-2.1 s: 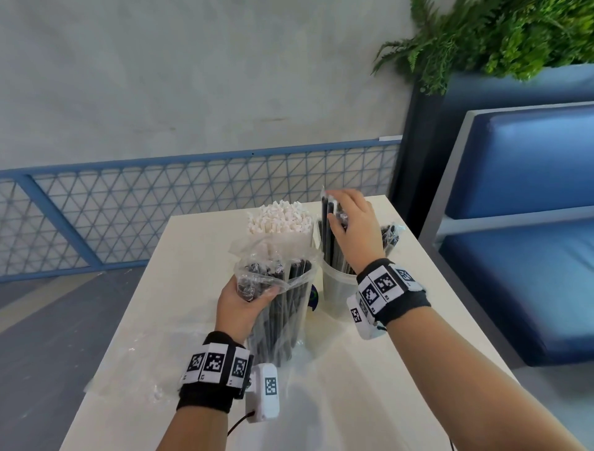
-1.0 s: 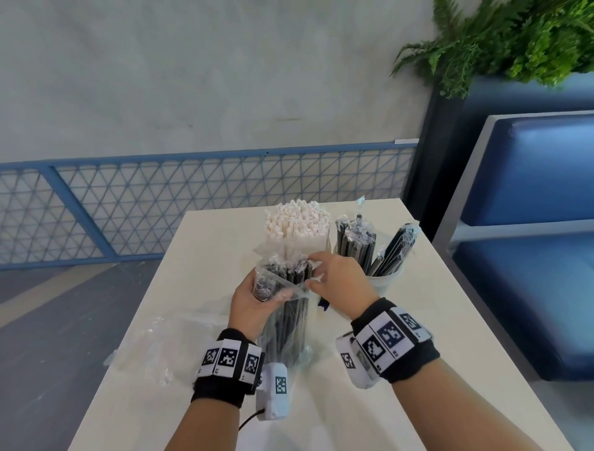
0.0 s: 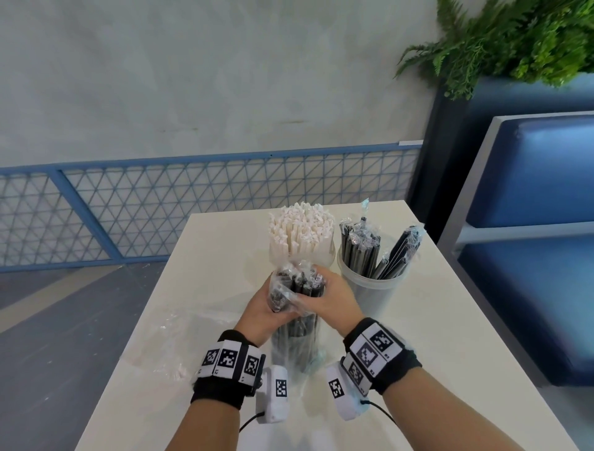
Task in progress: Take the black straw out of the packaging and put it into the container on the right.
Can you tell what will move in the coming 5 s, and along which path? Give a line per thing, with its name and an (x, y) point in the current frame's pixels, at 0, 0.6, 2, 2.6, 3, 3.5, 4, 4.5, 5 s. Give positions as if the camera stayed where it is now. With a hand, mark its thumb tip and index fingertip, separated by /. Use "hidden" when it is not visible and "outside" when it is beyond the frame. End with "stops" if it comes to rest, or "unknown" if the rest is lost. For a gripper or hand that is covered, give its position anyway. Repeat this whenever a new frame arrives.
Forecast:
clear plastic straw bag: (297, 325) (298, 317) (296, 300) (302, 303) (302, 300) (301, 312) (303, 320) (316, 308) (315, 309)
bunch of wrapped black straws: (303, 312) (318, 279) (431, 204) (365, 245) (358, 249) (367, 251) (367, 251) hidden hidden
bunch of wrapped black straws: (284, 321) (282, 312) (275, 313) (283, 316) (286, 315) (292, 317) (299, 310) (322, 289) (335, 266)
left hand: (305, 315)/(297, 274) (295, 300)/(290, 290) (281, 284)/(274, 280) (289, 288)/(284, 279) (294, 285)/(287, 279) (310, 312)/(299, 281) (322, 334)/(297, 261) (304, 290)/(313, 287) (297, 287)/(294, 298)
right hand: (282, 297)/(288, 270) (311, 239)/(321, 232) (435, 174)/(445, 173) (360, 210)/(359, 196) (352, 250)/(358, 226) (299, 294)/(295, 275) (278, 303)/(290, 292) (312, 245)/(319, 246) (337, 224)/(334, 231)

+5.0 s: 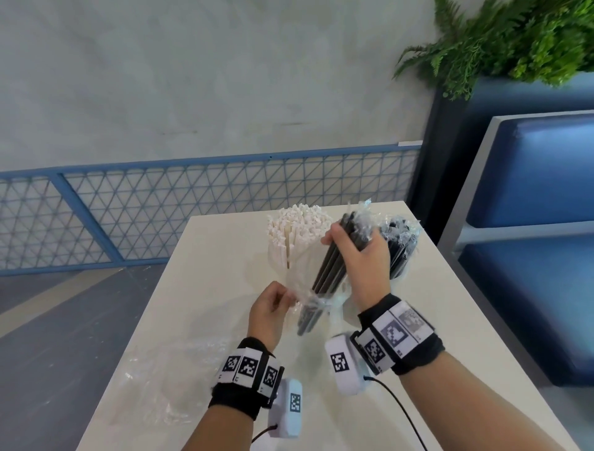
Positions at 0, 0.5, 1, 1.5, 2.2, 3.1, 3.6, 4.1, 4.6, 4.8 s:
clear plastic straw bag: (314, 312) (322, 302) (316, 314) (299, 296) (295, 331) (262, 346) (259, 343) (242, 348) (262, 363) (257, 366)
bunch of wrapped black straws: (332, 268) (345, 247) (422, 189) (352, 246) (358, 246) stops
left hand: (295, 289)/(292, 300) (324, 299)/(321, 290) (287, 292)/(300, 306) (271, 279)/(293, 285) (246, 306)/(264, 304) (242, 326)/(220, 317) (199, 324)/(198, 335) (206, 338)/(205, 340) (236, 323)/(231, 337) (206, 326)/(201, 335)
right hand: (334, 226)/(332, 233) (331, 226)/(338, 225) (426, 152)/(438, 153) (337, 252)/(347, 242) (325, 325)/(337, 300) (302, 341)/(309, 310) (319, 322)/(338, 297) (269, 365)/(281, 343) (269, 397)/(276, 350) (275, 400)/(279, 359)

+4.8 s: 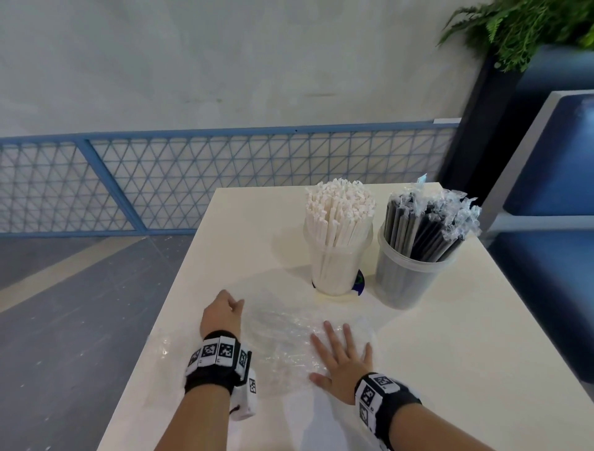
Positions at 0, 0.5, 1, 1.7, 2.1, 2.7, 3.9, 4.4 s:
clear plastic straw bag: (292, 339) (297, 348) (311, 351) (352, 332) (352, 332) (352, 332) (352, 332) (296, 333)
left hand: (239, 297)/(234, 306) (297, 358)/(275, 325) (294, 374)/(271, 319) (421, 271)/(401, 221) (436, 261)/(389, 199) (457, 211)/(413, 142) (406, 252)/(396, 220) (279, 336)/(277, 301)
right hand: (311, 374)/(310, 334) (314, 372)/(314, 334) (334, 395)/(353, 330) (429, 257)/(473, 235) (413, 251)/(450, 186) (437, 186)/(456, 146) (430, 230)/(458, 205) (310, 322)/(307, 288)

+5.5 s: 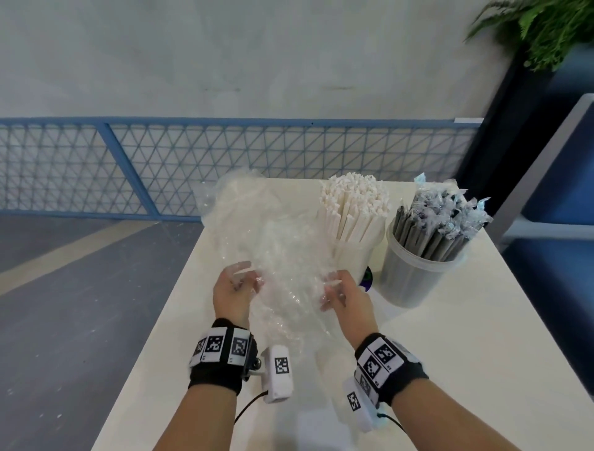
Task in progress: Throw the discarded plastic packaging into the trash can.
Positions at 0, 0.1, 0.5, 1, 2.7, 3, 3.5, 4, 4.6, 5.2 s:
clear plastic straw bag: (292, 270) (296, 264) (284, 255) (275, 245) hidden hidden hidden hidden outside hidden
empty clear plastic bag: (243, 228) (238, 227) (264, 231) (262, 216) hidden hidden hidden hidden outside hidden
left hand: (252, 280)/(250, 272) (246, 273)/(248, 267) (257, 276)/(270, 275) (255, 272)/(255, 262) unknown
right hand: (328, 287)/(325, 280) (335, 278)/(334, 280) (311, 256)/(324, 257) (298, 271)/(321, 251) unknown

